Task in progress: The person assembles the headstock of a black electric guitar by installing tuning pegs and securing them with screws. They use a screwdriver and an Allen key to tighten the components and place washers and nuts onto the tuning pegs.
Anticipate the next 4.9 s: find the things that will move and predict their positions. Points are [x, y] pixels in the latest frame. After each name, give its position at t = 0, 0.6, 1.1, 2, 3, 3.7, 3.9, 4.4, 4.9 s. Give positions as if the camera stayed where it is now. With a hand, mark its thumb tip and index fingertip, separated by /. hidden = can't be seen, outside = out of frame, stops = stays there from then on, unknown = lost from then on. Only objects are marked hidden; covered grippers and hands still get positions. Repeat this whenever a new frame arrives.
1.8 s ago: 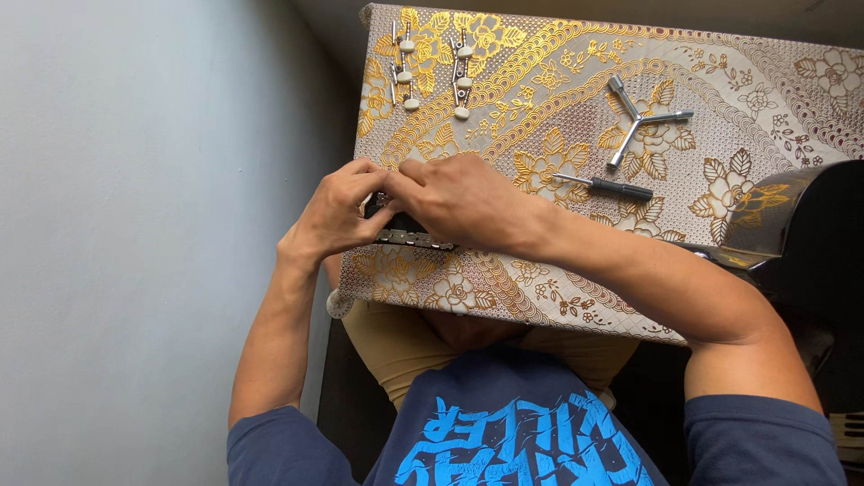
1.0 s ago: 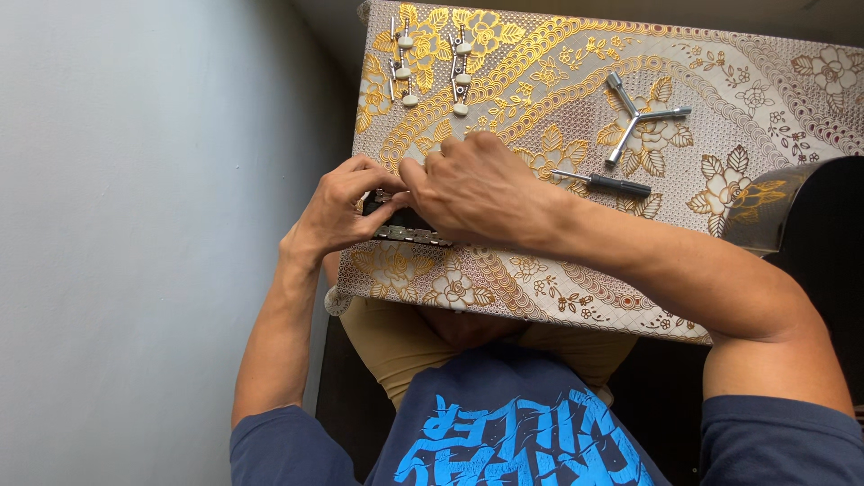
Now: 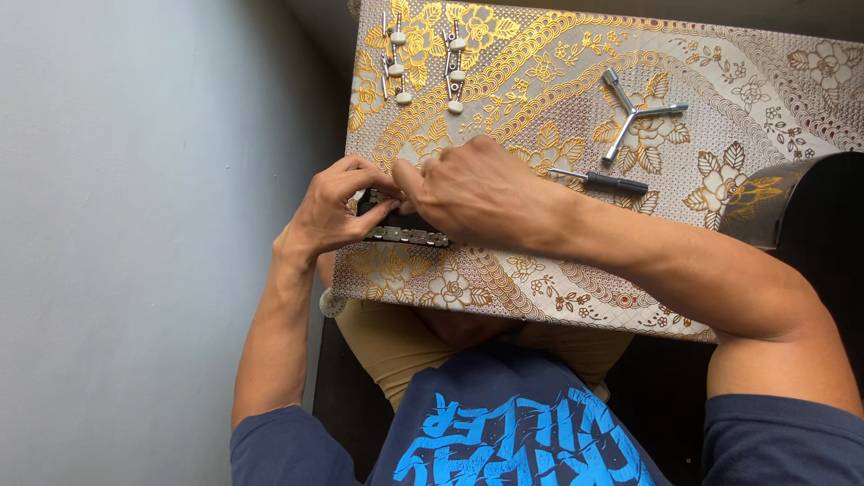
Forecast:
small screwdriver with clear handle and red collar: hidden [568, 168] [579, 177] [581, 179] [584, 176] [468, 276] [464, 280] [471, 271] [465, 257]
tiny metal screw: hidden hidden hidden hidden [449, 69] [399, 264] [398, 268] [399, 253] [428, 248]
left hand: [394, 199]/[398, 194] [397, 202]/[406, 193] [445, 148]/[446, 147] [453, 74]/[435, 67] [450, 66]/[440, 53] [389, 266]/[386, 260] [390, 269]/[385, 264] [395, 251]/[394, 248] [424, 246]/[424, 245]
right hand: [407, 195]/[431, 194] [581, 183]/[590, 170] [590, 189]/[597, 179] [588, 188]/[594, 182] [594, 191]/[598, 179] [492, 290]/[472, 277] [488, 294]/[467, 280] [482, 286]/[474, 273] [478, 259]/[473, 259]

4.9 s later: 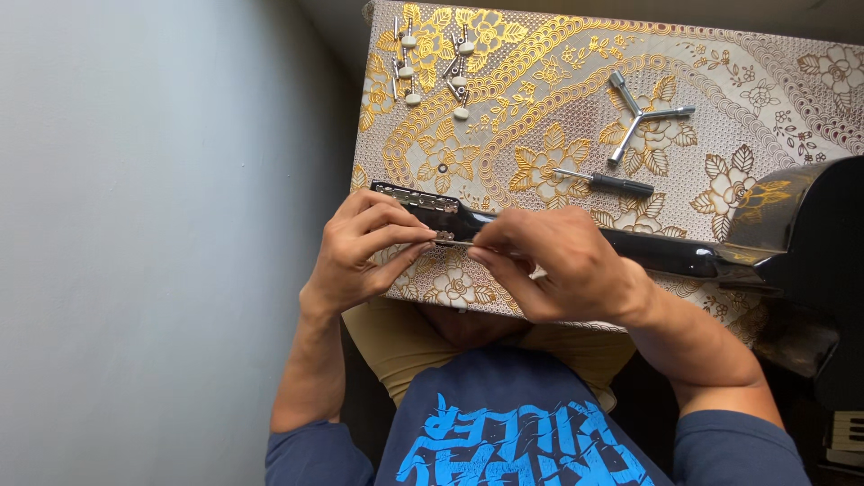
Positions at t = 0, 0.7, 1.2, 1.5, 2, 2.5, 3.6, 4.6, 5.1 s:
left hand: [430, 237]/[431, 235] [426, 235]/[423, 233] [428, 239]/[420, 237] [426, 237]/[413, 238] [425, 236]/[414, 236] [425, 236]/[425, 236] [426, 234]/[424, 236] [367, 200]/[372, 164] [376, 198]/[384, 173]
right hand: [481, 246]/[477, 247] [442, 235]/[440, 230] [437, 238]/[434, 235] [430, 236]/[429, 232] [430, 239]/[430, 234] [439, 238]/[457, 220] [450, 252]/[457, 239] [424, 206]/[429, 204] [391, 200]/[397, 199]

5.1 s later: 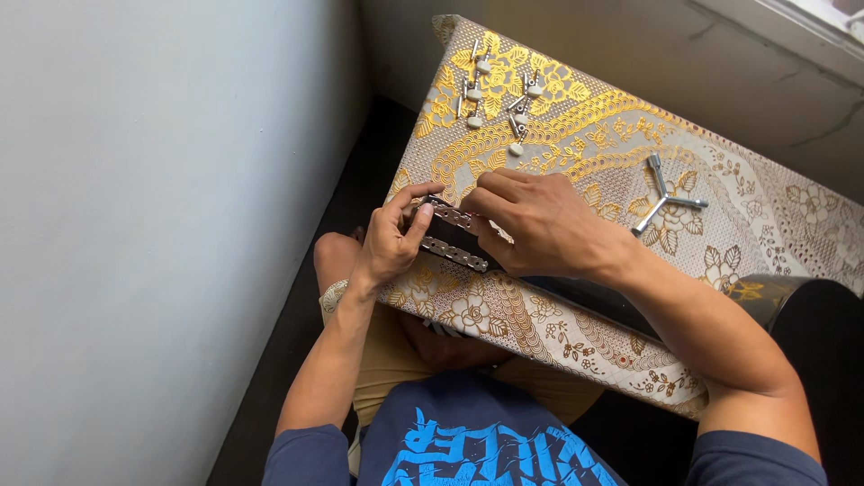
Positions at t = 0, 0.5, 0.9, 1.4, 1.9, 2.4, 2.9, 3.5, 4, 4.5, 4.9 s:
small screwdriver with clear handle and red collar: hidden [455, 205] [456, 200] [451, 205] [454, 208] [450, 204] [446, 202] [453, 205] [459, 208] [470, 210] [479, 211]
right hand: [472, 220]/[479, 221] [473, 218]/[478, 217] [458, 219]/[481, 198] [464, 222]/[481, 207] [469, 216]/[481, 206] [469, 221]/[481, 212] [468, 215]/[480, 209] [465, 211]/[486, 205] [485, 215]/[502, 208] [480, 220]/[472, 217] [464, 204]/[471, 208]

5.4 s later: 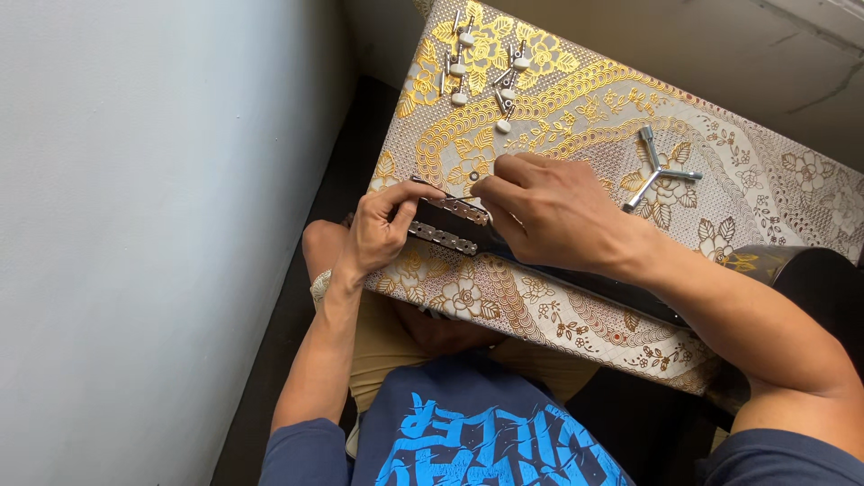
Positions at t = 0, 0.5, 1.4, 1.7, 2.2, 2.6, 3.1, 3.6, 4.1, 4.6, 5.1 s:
left hand: [415, 193]/[444, 193] [415, 196]/[444, 203] [437, 210]/[442, 205] stops
right hand: [486, 204]/[496, 207] [479, 203]/[487, 207] [472, 213]/[479, 212] [469, 207]/[486, 205] [487, 210]/[488, 205] [489, 229]/[485, 225] [487, 232]/[481, 220] [485, 224]/[481, 220] [498, 217]/[495, 215] [498, 220]/[496, 219] [494, 225]/[485, 214]

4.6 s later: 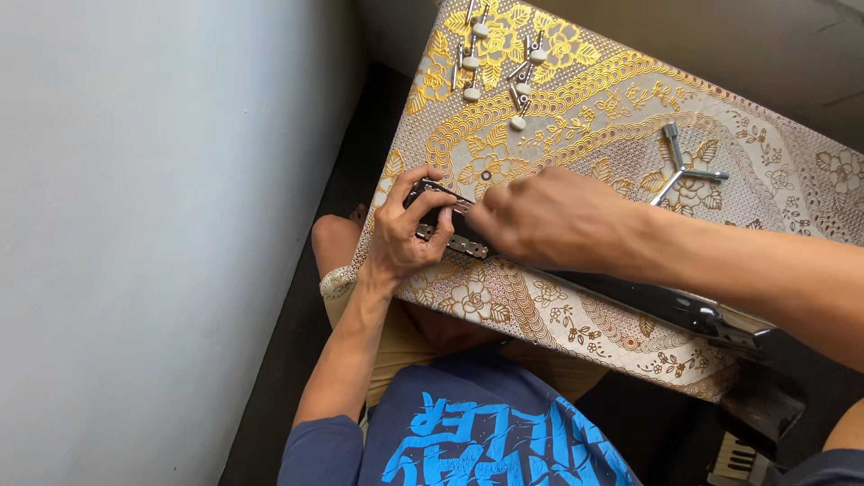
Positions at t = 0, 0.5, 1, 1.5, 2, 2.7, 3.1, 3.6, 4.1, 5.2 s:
left hand: [446, 209]/[454, 203] [446, 208]/[449, 201] [451, 215]/[443, 186] stops
right hand: [509, 227]/[506, 226] [504, 231]/[495, 219] [504, 231]/[501, 227] [523, 211]/[514, 197] [501, 236]/[499, 237] [516, 238]/[507, 235] [502, 227]/[494, 217] [476, 240]/[481, 227] [512, 222]/[506, 205] [531, 243]/[523, 238]

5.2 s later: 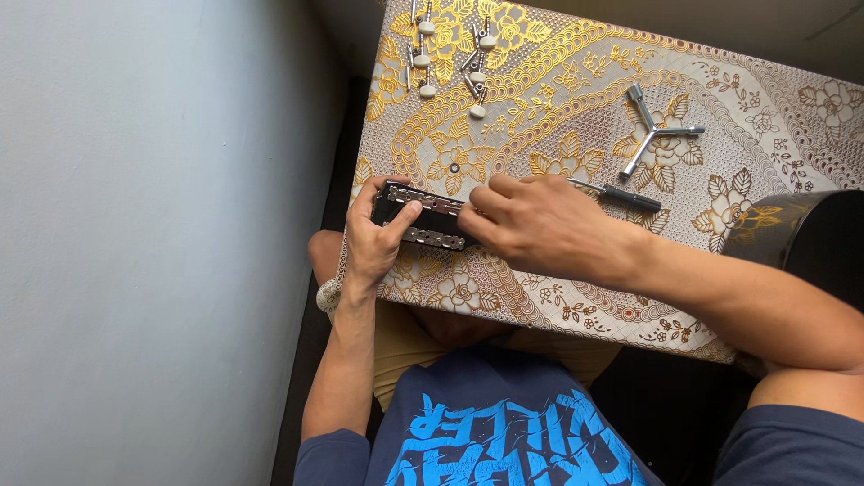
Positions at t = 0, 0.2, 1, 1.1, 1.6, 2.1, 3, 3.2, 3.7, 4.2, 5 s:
small screwdriver with clear handle and red collar: hidden hidden hidden hidden hidden hidden hidden hidden [499, 214] [493, 215] [481, 210]
right hand: [492, 224]/[485, 221] [478, 216]/[481, 214] [472, 216]/[485, 213] [478, 213]/[483, 207] [483, 227]/[481, 221] [487, 223]/[484, 216] [493, 217]/[491, 212] [488, 222]/[486, 219] [520, 220]/[525, 220] [504, 221]/[507, 220] [514, 229]/[517, 223]

